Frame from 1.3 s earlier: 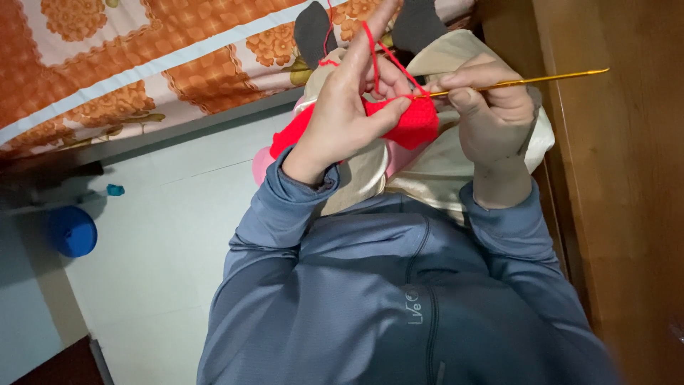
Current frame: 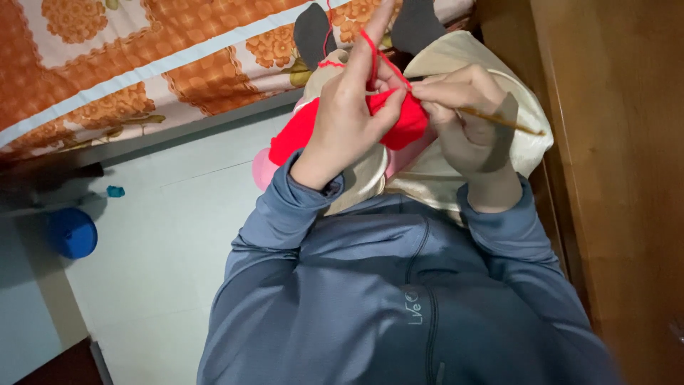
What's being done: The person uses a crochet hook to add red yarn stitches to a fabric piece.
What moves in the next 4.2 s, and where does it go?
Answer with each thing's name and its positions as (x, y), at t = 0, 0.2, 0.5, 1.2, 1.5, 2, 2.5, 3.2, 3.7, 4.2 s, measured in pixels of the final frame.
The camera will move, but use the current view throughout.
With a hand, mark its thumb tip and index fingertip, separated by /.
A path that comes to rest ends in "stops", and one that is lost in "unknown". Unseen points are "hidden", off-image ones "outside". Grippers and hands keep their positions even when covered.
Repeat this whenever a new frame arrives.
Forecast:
gold crochet hook: (479, 113) (463, 119) (471, 120) (470, 135) (482, 135) (478, 83) (479, 91) (472, 65) (449, 86) (467, 83)
red crocheted fabric piece: (400, 120) (397, 117) (397, 102) (395, 124) (386, 125) (404, 117) (411, 100) (410, 93) (388, 124) (390, 123)
left hand: (394, 87)/(383, 8) (398, 84)/(382, 11) (400, 79)/outside (393, 90)/(374, 3) (387, 90)/outside (406, 100)/(399, 9) (412, 84)/(402, 24) (406, 76)/(385, 15) (392, 106)/(391, 21) (399, 92)/(396, 23)
right hand: (431, 95)/(417, 90) (426, 94)/(415, 86) (431, 88)/(420, 80) (428, 105)/(423, 107) (435, 113)/(428, 112) (441, 86)/(437, 78) (442, 73)/(439, 65) (465, 58)/(461, 43) (418, 89)/(407, 84) (414, 90)/(408, 82)

